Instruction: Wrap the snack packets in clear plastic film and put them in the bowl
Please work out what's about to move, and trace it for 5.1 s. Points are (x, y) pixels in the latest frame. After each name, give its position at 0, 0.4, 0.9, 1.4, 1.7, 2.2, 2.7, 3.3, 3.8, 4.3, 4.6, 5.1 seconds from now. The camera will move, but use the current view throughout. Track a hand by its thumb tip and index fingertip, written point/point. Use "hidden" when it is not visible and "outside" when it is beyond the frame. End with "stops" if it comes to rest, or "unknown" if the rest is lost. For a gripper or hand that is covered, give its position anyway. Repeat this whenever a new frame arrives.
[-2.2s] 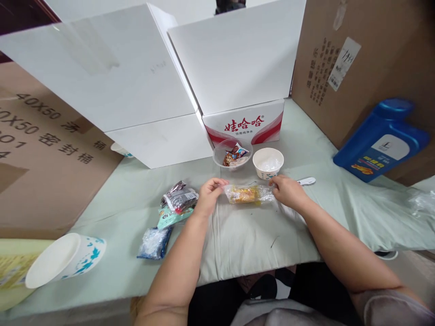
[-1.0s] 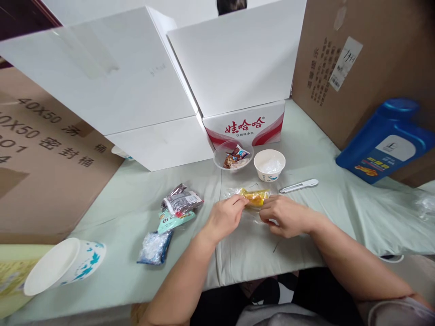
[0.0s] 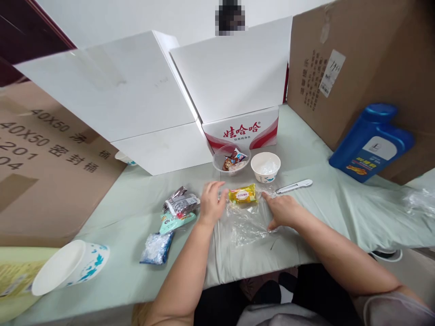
yellow snack packet: (242, 194) (223, 186) (228, 155) stops
clear plastic film sheet: (247, 217) (247, 217) (247, 217) (249, 216) (252, 234) (248, 233) (248, 232) (249, 216) (253, 221) (256, 215) stops
left hand: (229, 191)/(228, 185) (221, 192)/(220, 182) (222, 160)/(221, 153) (252, 248)/(251, 227) (241, 274)/(251, 245) (230, 276)/(228, 235) (216, 277)/(221, 279) (219, 210)/(220, 207) (265, 230)/(265, 228) (264, 235)/(266, 229) stops
right hand: (271, 230)/(263, 192) (271, 230)/(265, 190) (269, 228)/(266, 190) (268, 215)/(271, 188) (253, 215)/(250, 199) (248, 217)/(249, 192) (291, 272)/(282, 265) (277, 201)/(279, 200) (268, 209)/(266, 203) (278, 185)/(280, 183) (271, 198)/(271, 198) (275, 201)/(278, 193)

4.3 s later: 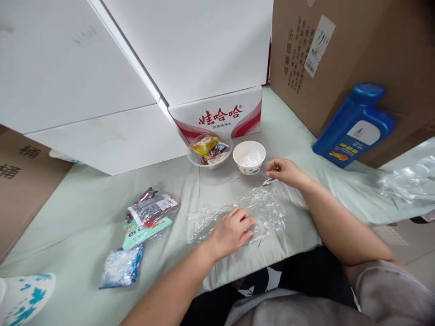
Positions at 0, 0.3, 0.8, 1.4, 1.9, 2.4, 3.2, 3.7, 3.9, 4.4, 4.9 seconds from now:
clear plastic film sheet: (241, 216) (242, 216) (241, 216) (238, 220) (235, 227) (232, 223) (235, 222) (236, 223) (237, 222) (230, 210) (231, 206)
left hand: (251, 231)/(253, 224) (252, 231)/(253, 224) (252, 231)/(254, 225) (244, 220)/(246, 220) (220, 211)/(211, 211) (216, 206)/(213, 200) (220, 217)/(216, 216) (223, 218)/(214, 214) (224, 218)/(215, 215) (210, 205)/(206, 196) (207, 205)/(206, 199)
right hand: (264, 177)/(266, 174) (257, 192)/(257, 191) (261, 196)/(264, 187) (259, 205)/(257, 200) (263, 206)/(263, 204) (264, 206)/(265, 205) (262, 210)/(255, 198) (261, 204)/(263, 205) (262, 205)/(265, 204) (258, 189)/(257, 189) (258, 184)/(256, 180)

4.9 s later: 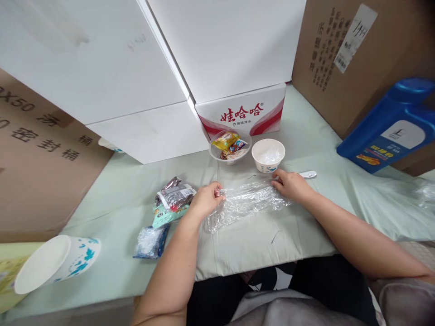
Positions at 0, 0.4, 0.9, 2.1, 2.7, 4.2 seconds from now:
clear plastic film sheet: (247, 200) (254, 199) (258, 200) (256, 199) (248, 196) (258, 204)
left hand: (224, 198)/(222, 192) (247, 204)/(249, 196) (257, 222)/(259, 198) (222, 217)/(226, 214) (217, 201)/(215, 199) (246, 206)/(246, 204)
right hand: (274, 182)/(272, 178) (273, 182)/(273, 179) (276, 185)/(273, 182) (288, 198)/(287, 198) (276, 198)/(275, 189) (284, 198)/(280, 192)

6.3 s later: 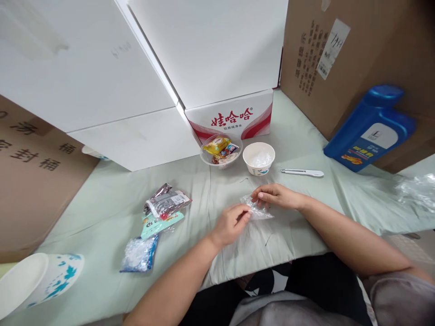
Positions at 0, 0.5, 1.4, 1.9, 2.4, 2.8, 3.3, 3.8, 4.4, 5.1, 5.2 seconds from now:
clear plastic film sheet: (256, 206) (249, 204) (253, 200) (266, 157) (260, 159) stops
white utility knife: (302, 172) (302, 172) (302, 172) (302, 172) (302, 172) (302, 172) (312, 173) (283, 175) (269, 188) (296, 180) (296, 180)
dark snack packet with white label: (169, 204) (169, 204) (169, 204) (169, 204) (169, 204) (177, 202) (197, 202) (202, 209) (246, 213) stops
clear plastic film sheet: (169, 205) (169, 205) (169, 205) (169, 205) (169, 205) (178, 203) (197, 203) (202, 209) (244, 211) stops
left hand: (249, 213)/(253, 215) (243, 202)/(240, 200) (246, 208)/(251, 206) (259, 159)/(264, 158) (248, 171)/(250, 165) (176, 208)/(173, 196) (204, 204)/(198, 192) (203, 220)/(207, 196) (231, 195)/(232, 195) (241, 213)/(241, 202) (237, 206)/(236, 201)
right hand: (257, 197)/(251, 200) (253, 199)/(250, 194) (259, 193)/(251, 195) (257, 194)/(253, 197) (257, 196)/(254, 197) (264, 188)/(262, 186) (285, 172)/(284, 170) (293, 175)/(286, 175) (267, 194)/(256, 190) (258, 216)/(247, 198) (258, 212)/(249, 205)

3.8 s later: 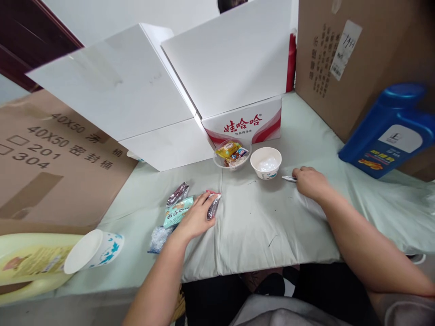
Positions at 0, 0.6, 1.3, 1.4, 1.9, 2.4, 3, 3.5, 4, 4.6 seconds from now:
white utility knife: (291, 179) (270, 191) (296, 185) stops
dark snack packet with white label: (212, 206) (250, 213) (251, 212) (249, 213) (254, 188) (255, 187) hidden hidden (256, 204) (218, 182)
red and brown snack packet: hidden (253, 214) (252, 214) (249, 214) (253, 188) (255, 187) (256, 204) (255, 203) (256, 209) (236, 196)
clear plastic film sheet: (212, 206) (249, 211) (251, 211) (249, 213) (245, 187) (248, 188) (260, 202) (250, 209) (254, 224) (241, 224)
left hand: (213, 217)/(218, 196) (239, 196)/(240, 196) (247, 213)/(248, 203) (244, 207)/(243, 202) (213, 188)/(209, 186) (237, 201)/(240, 200) (241, 206)/(243, 196) (242, 261)/(245, 254) (252, 216)/(254, 195) (210, 178)/(212, 180)
right hand: (303, 180)/(296, 179) (272, 197)/(262, 193) (262, 218)/(252, 200) (263, 213)/(254, 206) (285, 186)/(277, 188) (273, 187)/(271, 189) (278, 178)/(275, 178) (270, 190)/(264, 188) (263, 226)/(252, 190) (263, 224)/(250, 194)

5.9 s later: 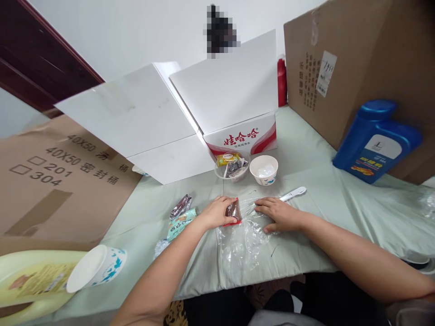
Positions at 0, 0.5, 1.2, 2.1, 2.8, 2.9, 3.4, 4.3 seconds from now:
red and brown snack packet: (233, 211) (215, 167) (222, 166) stops
clear plastic film sheet: (243, 235) (243, 235) (243, 238) (250, 233) (248, 234) (248, 233) (244, 230) (247, 213)
left hand: (236, 221)/(238, 200) (214, 163)/(207, 163) (245, 212)/(244, 209) (246, 236)/(239, 207) (234, 231)/(226, 204) (232, 223)/(226, 205) (230, 268)/(229, 270) (226, 270)/(229, 248)
right hand: (265, 233)/(253, 210) (265, 232)/(254, 210) (262, 233)/(252, 209) (277, 189)/(274, 186) (266, 231)/(261, 196) (264, 228)/(259, 198) (281, 270)/(278, 265) (269, 208)/(273, 211)

